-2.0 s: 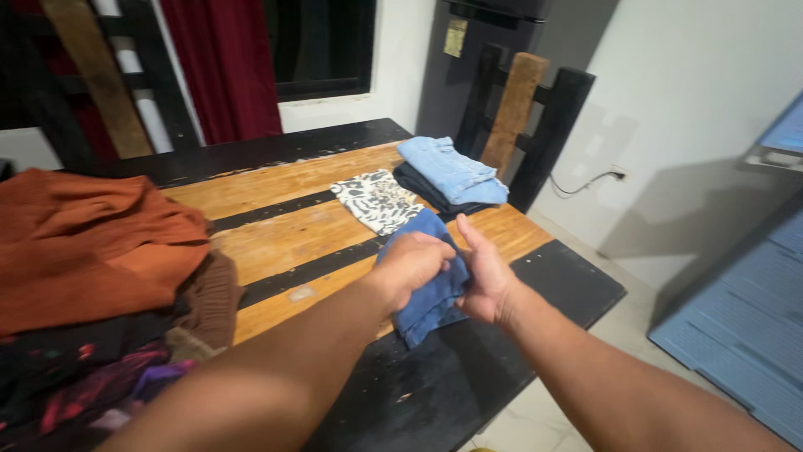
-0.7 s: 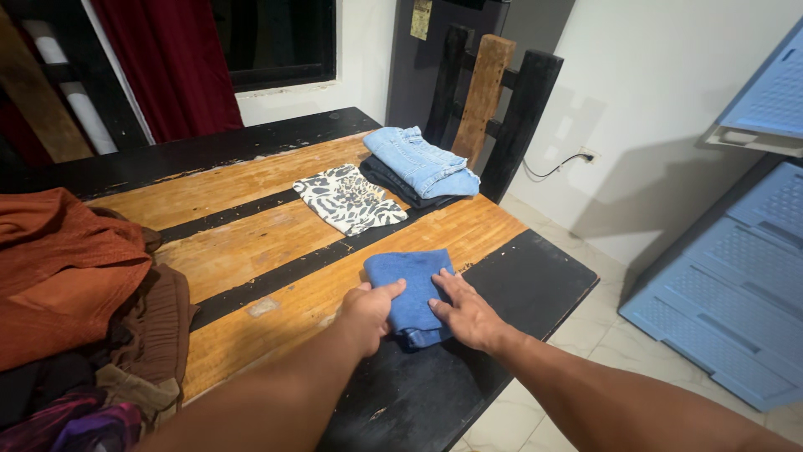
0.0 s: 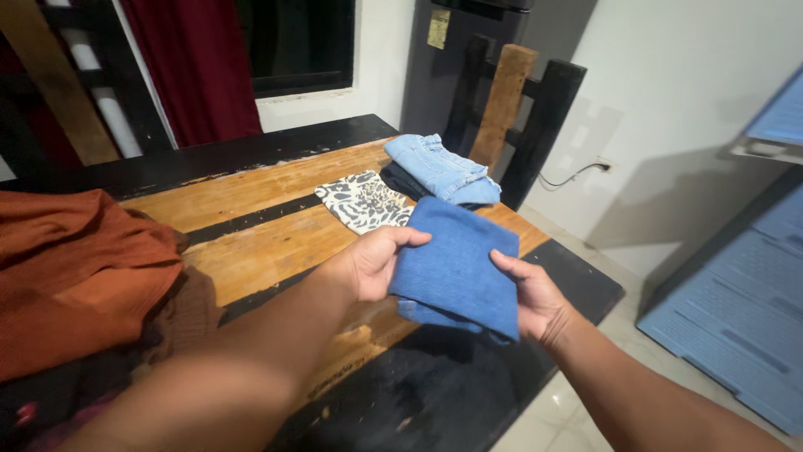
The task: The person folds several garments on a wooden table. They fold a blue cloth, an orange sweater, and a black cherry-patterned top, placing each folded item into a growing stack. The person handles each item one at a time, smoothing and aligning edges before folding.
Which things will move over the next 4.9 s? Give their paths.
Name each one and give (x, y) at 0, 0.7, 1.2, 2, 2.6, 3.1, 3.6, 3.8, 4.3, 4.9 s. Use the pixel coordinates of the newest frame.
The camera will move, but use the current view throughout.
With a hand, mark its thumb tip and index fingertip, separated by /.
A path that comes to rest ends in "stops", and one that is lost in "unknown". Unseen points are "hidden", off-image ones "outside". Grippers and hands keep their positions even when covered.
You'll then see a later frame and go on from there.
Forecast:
folded blue denim cloth: (457, 267) (464, 153) (433, 143) (425, 156) (431, 153) stops
orange knit sweater: (73, 274) (73, 274) (73, 274) (73, 274) (73, 274) (73, 274) (56, 267) (59, 254) (26, 258) (264, 203)
left hand: (426, 235)/(445, 245) (462, 155)/(454, 156) (427, 149)/(408, 143) (427, 165)/(401, 155) (356, 220)/(344, 204) (141, 280)/(126, 250) outside outside (55, 330)/(34, 306) (209, 65)/(247, 75)
right hand: (495, 252)/(463, 257) (491, 147)/(478, 145) (463, 139)/(461, 147) (441, 166)/(443, 153) (387, 180)/(386, 162) (224, 266)/(221, 238) (133, 361)/(88, 324) (159, 346)/(127, 306) (250, 314)/(243, 269) (316, 260)/(305, 253)

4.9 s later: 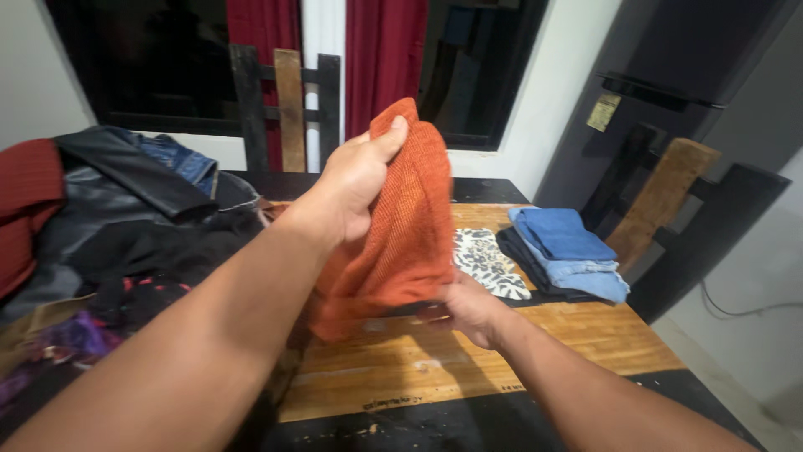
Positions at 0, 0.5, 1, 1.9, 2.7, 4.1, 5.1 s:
orange knit sweater: (391, 232) (414, 341) (426, 338) (455, 343) (496, 312) (482, 352) (482, 302)
left hand: (395, 122)/(417, 132) (383, 273)/(351, 269) (440, 327)/(424, 300) (465, 277)/(460, 281) (473, 222)/(480, 229) (495, 305)/(489, 286) (450, 212)/(464, 219)
right hand: (418, 287)/(410, 280) (475, 332)/(479, 324) (470, 370)/(468, 370) (486, 329)/(472, 323) (632, 276)/(607, 270) (563, 230)/(564, 243) (550, 285)/(520, 275)

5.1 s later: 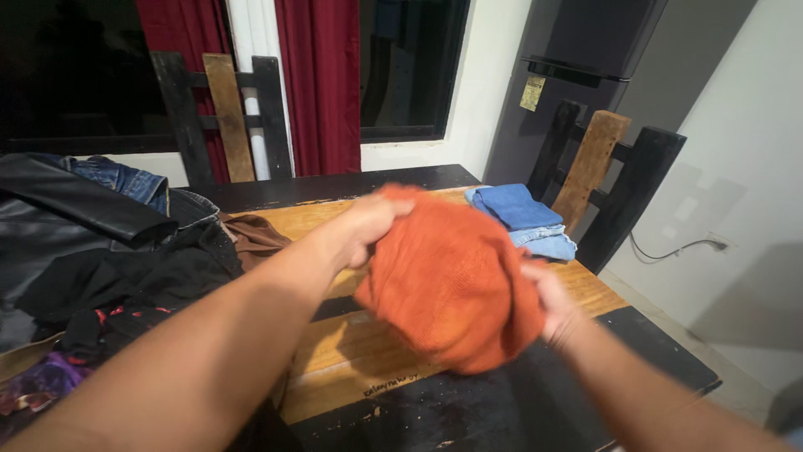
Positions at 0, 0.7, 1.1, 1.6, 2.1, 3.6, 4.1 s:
orange knit sweater: (448, 282) (444, 347) (449, 350) (484, 363) (477, 333) (532, 317) (460, 336)
left hand: (413, 200)/(426, 205) (389, 346)/(377, 351) (404, 369)/(385, 371) (483, 336)/(478, 331) (411, 325)/(404, 306) (487, 354)/(463, 370) (420, 369)/(398, 381)
right hand: (510, 254)/(483, 249) (515, 318)/(519, 331) (522, 354)/(524, 357) (474, 292)/(474, 313) (521, 259)/(502, 262) (515, 210)/(513, 197) (536, 310)/(543, 306)

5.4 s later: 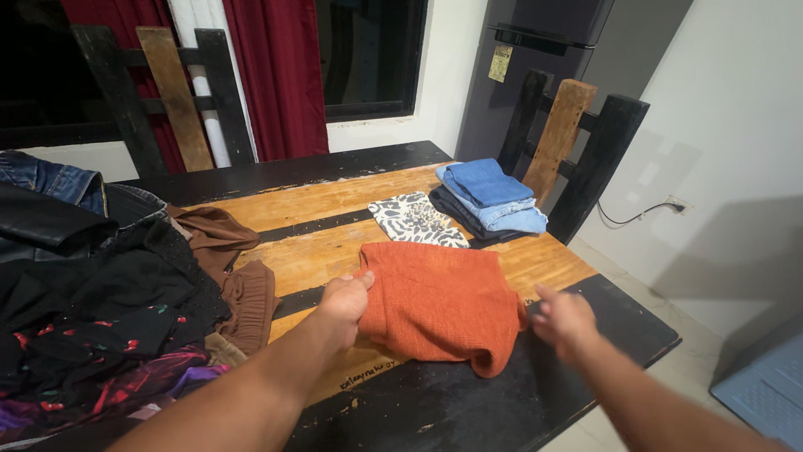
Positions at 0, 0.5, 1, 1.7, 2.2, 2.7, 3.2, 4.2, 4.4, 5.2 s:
orange knit sweater: (439, 301) (447, 303) (484, 337) (487, 349) (483, 344) (475, 341) (467, 326) (467, 331) (469, 333) (465, 315)
left hand: (369, 272)/(372, 278) (398, 282)/(391, 258) (425, 351)/(413, 363) (401, 300)/(387, 314) (394, 280)/(393, 283) (386, 272)/(383, 264) (372, 252)/(374, 240) (387, 272)/(367, 265) (388, 265)/(375, 257) (390, 227)/(388, 239)
right hand: (536, 288)/(540, 297) (526, 295)/(521, 312) (574, 360)/(571, 362) (515, 279)/(524, 268) (519, 287)/(524, 297) (495, 275)/(508, 288) (502, 234)/(502, 233) (508, 265)/(518, 264) (493, 265)/(492, 261) (507, 227)/(505, 225)

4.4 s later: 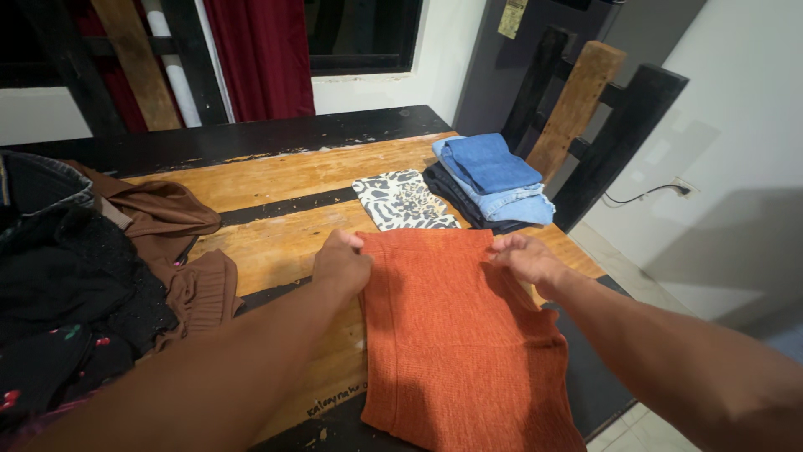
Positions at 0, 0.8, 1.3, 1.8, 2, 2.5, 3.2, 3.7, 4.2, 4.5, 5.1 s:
orange knit sweater: (462, 339) (458, 318) (452, 316) (454, 316) (454, 315) (453, 319) (446, 327) (474, 353) (474, 352) (475, 353) (474, 343)
left hand: (372, 259)/(358, 248) (376, 214)/(374, 226) (378, 223)/(374, 230) (384, 260)/(353, 262) (394, 283)/(358, 281) (400, 338)/(365, 343) (388, 376)/(372, 363) (404, 384)/(386, 399) (386, 295)/(361, 291) (384, 278)/(352, 243) (387, 276)/(375, 265)
right hand: (494, 260)/(493, 254) (513, 216)/(511, 214) (490, 209)/(488, 208) (558, 240)/(552, 244) (570, 289)/(569, 303) (526, 322)/(553, 342) (544, 376)/(543, 354) (593, 367)/(587, 381) (582, 302)/(585, 306) (510, 273)/(517, 267) (473, 229)/(474, 235)

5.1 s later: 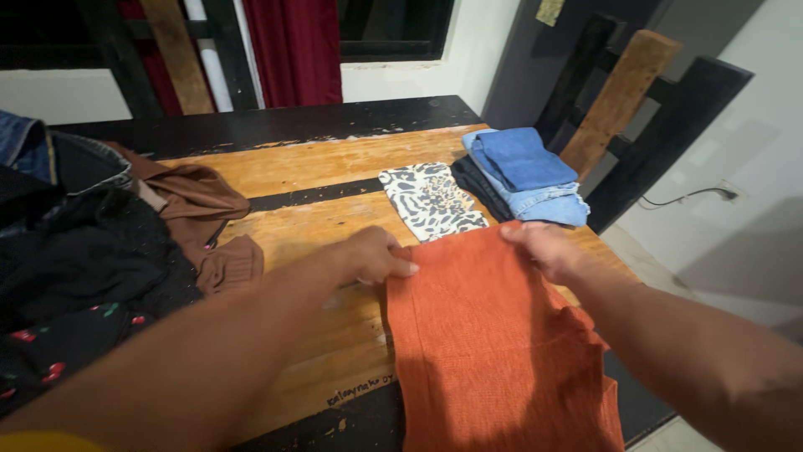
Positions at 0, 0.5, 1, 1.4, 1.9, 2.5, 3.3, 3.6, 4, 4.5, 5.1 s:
orange knit sweater: (496, 345) (486, 330) (479, 335) (480, 336) (485, 340) (486, 337) (473, 348) (474, 346) (488, 353) (478, 351) (473, 347)
left hand: (411, 271)/(399, 259) (384, 235)/(386, 247) (410, 261)/(408, 253) (413, 254)/(410, 259) (414, 311)/(409, 307) (451, 295)/(457, 310) (410, 355)/(386, 357) (415, 316)/(394, 321) (409, 335)/(364, 293) (446, 413)/(423, 379) outside/(416, 385)
right hand: (500, 228)/(501, 234) (498, 207)/(489, 204) (471, 246)/(468, 221) (439, 286)/(444, 253) (440, 290)/(447, 252) (492, 337)/(491, 305) (513, 350)/(521, 309) (547, 377)/(562, 336) (611, 372)/(618, 376) (547, 397)/(574, 417) (572, 410)/(588, 426)

